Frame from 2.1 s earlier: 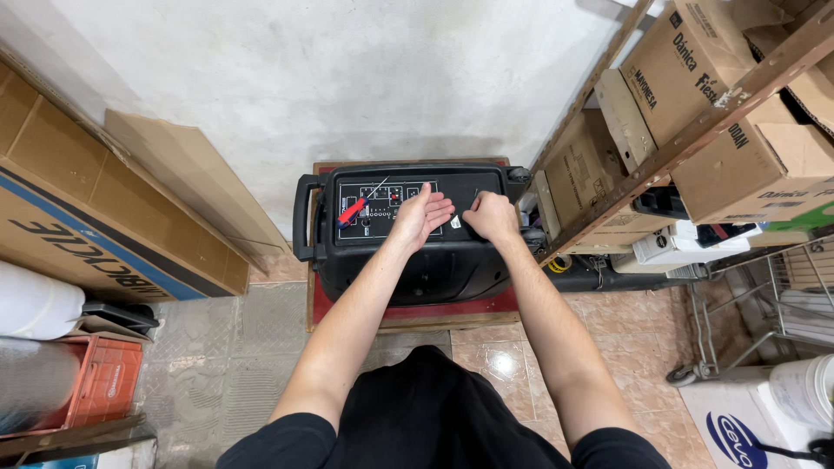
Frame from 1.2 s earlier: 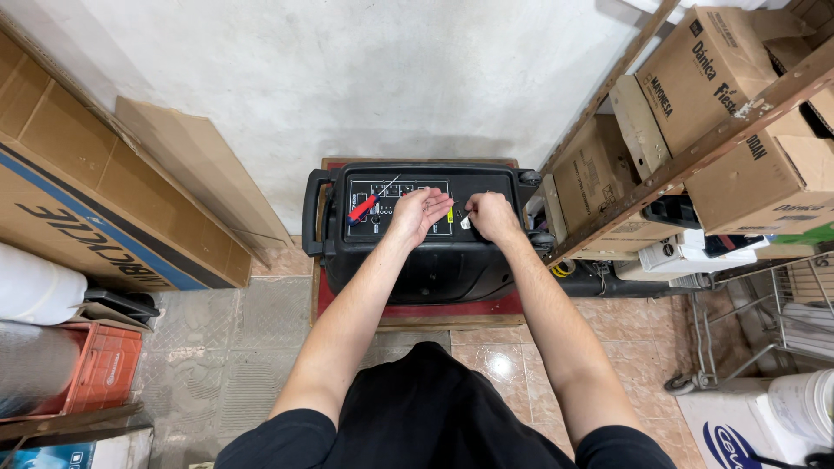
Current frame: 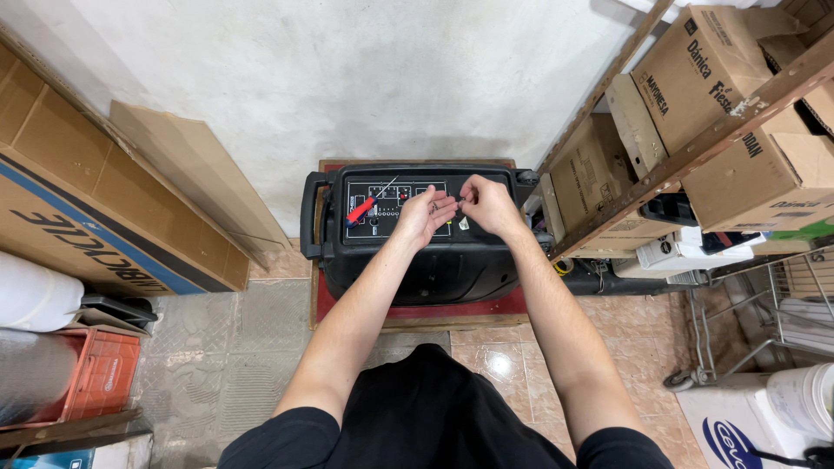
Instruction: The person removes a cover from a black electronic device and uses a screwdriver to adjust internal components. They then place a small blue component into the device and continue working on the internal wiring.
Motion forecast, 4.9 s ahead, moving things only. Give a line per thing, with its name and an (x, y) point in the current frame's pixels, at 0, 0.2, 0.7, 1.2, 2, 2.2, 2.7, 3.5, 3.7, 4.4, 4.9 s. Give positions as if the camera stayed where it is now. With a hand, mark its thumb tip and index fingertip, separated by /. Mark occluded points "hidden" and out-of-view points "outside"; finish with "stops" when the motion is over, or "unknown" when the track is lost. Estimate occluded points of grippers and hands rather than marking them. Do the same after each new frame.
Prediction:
left hand: (432, 184)/(447, 193) (436, 191)/(445, 193) (427, 188)/(436, 190) (424, 186)/(435, 188) (420, 184)/(430, 186) (421, 184)/(430, 185) (420, 183)/(430, 184) (423, 186)/(431, 186) (423, 184)/(432, 185) (427, 178)/(437, 183) (431, 179)/(440, 184)
right hand: (463, 207)/(463, 197) (461, 201)/(456, 192) (460, 218)/(461, 212) (459, 194)/(457, 190) (459, 212)/(457, 208) (456, 214)/(461, 213) (456, 212)/(461, 210) (452, 190)/(454, 185) (452, 203)/(453, 195) (471, 186)/(471, 171) (483, 195)/(476, 193)

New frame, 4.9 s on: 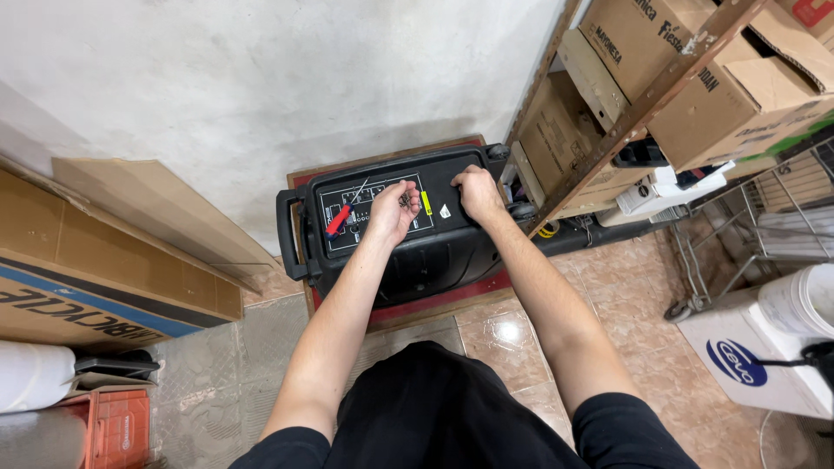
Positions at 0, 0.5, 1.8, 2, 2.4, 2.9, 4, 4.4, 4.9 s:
bunch of small screws: (404, 199) (458, 207) hidden hidden hidden hidden hidden (605, 287) (633, 278)
black compartment tray: hidden hidden hidden hidden (682, 165) (688, 192) (555, 267) (577, 256) (607, 242)
left hand: (405, 180)/(414, 183) (459, 182)/(470, 192) (629, 203)/(626, 196) (630, 201)/(627, 194) (632, 197)/(629, 189) (618, 210)/(618, 205) (641, 301)/(632, 303) (603, 266)/(600, 258) (583, 269)/(552, 243)
right hand: (459, 184)/(452, 184) (474, 190)/(468, 183) (754, 139)/(699, 151) (748, 134)/(704, 147) (687, 166)/(682, 156) (727, 209)/(712, 193) (621, 294)/(601, 275) (640, 287)/(622, 267) (652, 276)/(643, 252)

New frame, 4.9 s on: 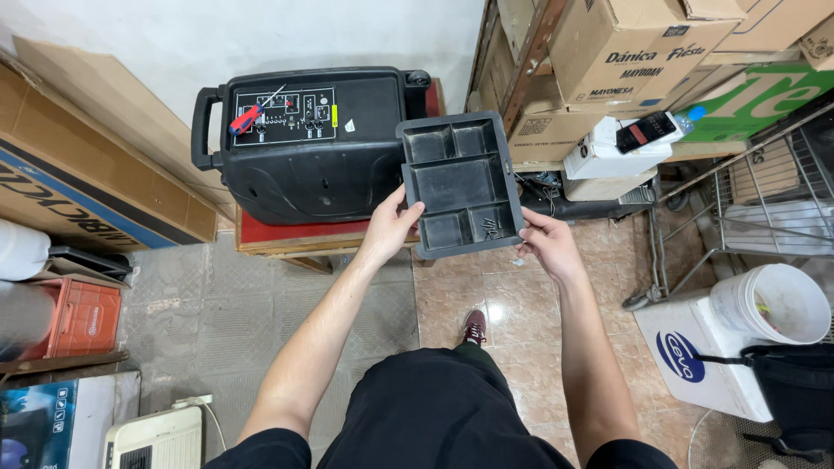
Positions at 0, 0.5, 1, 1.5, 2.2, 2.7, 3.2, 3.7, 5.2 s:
black portable speaker: (318, 143) (318, 143) (318, 143) (320, 143) (299, 129) (284, 120) (285, 122) (292, 119) (279, 117)
red-handled screwdriver: (252, 113) (252, 113) (252, 113) (252, 113) (252, 113) (252, 113) (252, 113) (252, 113) (295, 85)
bunch of small screws: (491, 228) (514, 193) (475, 185) (476, 172) (472, 158) (456, 204) (444, 220) hidden hidden
black compartment tray: (460, 184) (481, 151) (446, 139) (450, 130) (449, 122) (439, 179) (431, 194) (430, 187) (430, 187)
left hand: (425, 204)/(411, 179) (433, 165)/(426, 143) (401, 152)/(396, 134) (374, 186)/(362, 143) (361, 150)/(338, 114) (352, 127)/(324, 95) (348, 130)/(321, 93) (318, 132)/(312, 119) (260, 130)/(241, 115)
right hand: (520, 233)/(519, 209) (551, 200)/(550, 171) (496, 171)/(498, 162) (496, 157)/(496, 151) (488, 146)/(489, 141) (468, 195)/(471, 190) (455, 207)/(468, 204) (387, 150)/(383, 145) (285, 91)/(292, 87)

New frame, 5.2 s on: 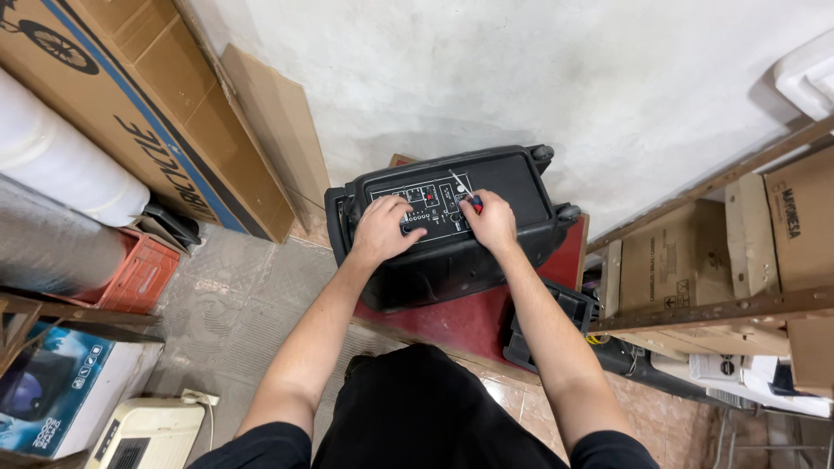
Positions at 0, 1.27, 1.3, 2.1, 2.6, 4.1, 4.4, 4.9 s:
red-handled screwdriver: (470, 197) (472, 195) (472, 194) (513, 188) hidden (508, 192) stops
black control panel with circuit board: (425, 210) (424, 208) (425, 208) (425, 191) (440, 176) (417, 211) (418, 211) (424, 216)
small blue cylindrical component: hidden hidden hidden hidden hidden (445, 218) (446, 220) (462, 218)
left hand: (421, 231)/(411, 210) (397, 221)/(378, 212) (396, 222)/(377, 213) (387, 203)/(386, 186) (390, 180)/(393, 162) (381, 210)/(387, 190) stops
right hand: (462, 202)/(468, 198) (461, 215)/(465, 204) (462, 214)/(466, 204) (503, 193)/(526, 182) (496, 184)/(490, 191) (435, 210)/(439, 207) (432, 208)/(436, 210) (487, 203)/(483, 201)

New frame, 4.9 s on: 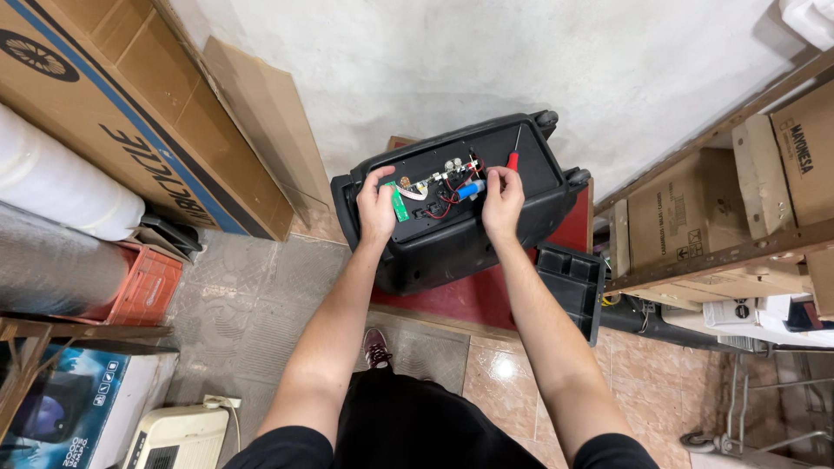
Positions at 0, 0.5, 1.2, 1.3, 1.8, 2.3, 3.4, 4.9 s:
black control panel with circuit board: (433, 190) (434, 190) (436, 193) (435, 193) (426, 188) (415, 172) (453, 152) (466, 176)
small blue cylindrical component: (470, 189) (466, 192) (468, 195) (467, 194) (462, 189) (455, 177) (498, 150) hidden
left hand: (390, 188)/(394, 168) (393, 189)/(397, 171) (395, 192)/(399, 172) (395, 191)/(400, 172) (382, 182)/(384, 158) (363, 168)/(365, 136) (372, 111)/(396, 120) (448, 158)/(438, 155)
right hand: (496, 171)/(490, 170) (475, 174)/(479, 170) (475, 178)/(482, 181) (475, 179)/(482, 182) (485, 174)/(489, 177) (495, 164)/(485, 175) (514, 169)/(520, 159) (506, 184)/(500, 204)

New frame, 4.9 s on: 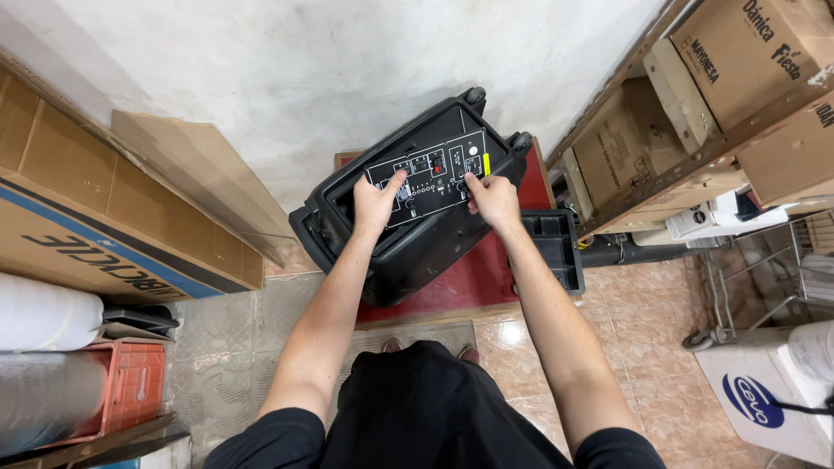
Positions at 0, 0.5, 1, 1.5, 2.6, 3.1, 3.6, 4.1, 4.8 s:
left hand: (407, 168)/(395, 167) (412, 189)/(394, 182) (411, 183)/(398, 180) (418, 189)/(406, 186) stops
right hand: (468, 175)/(468, 195) (471, 184)/(473, 202) (468, 173)/(468, 190) (475, 177)/(477, 191) (470, 192)/(471, 179) (471, 186)/(476, 182) (466, 190)/(467, 186) (458, 190)/(468, 183) (422, 222)/(434, 212)

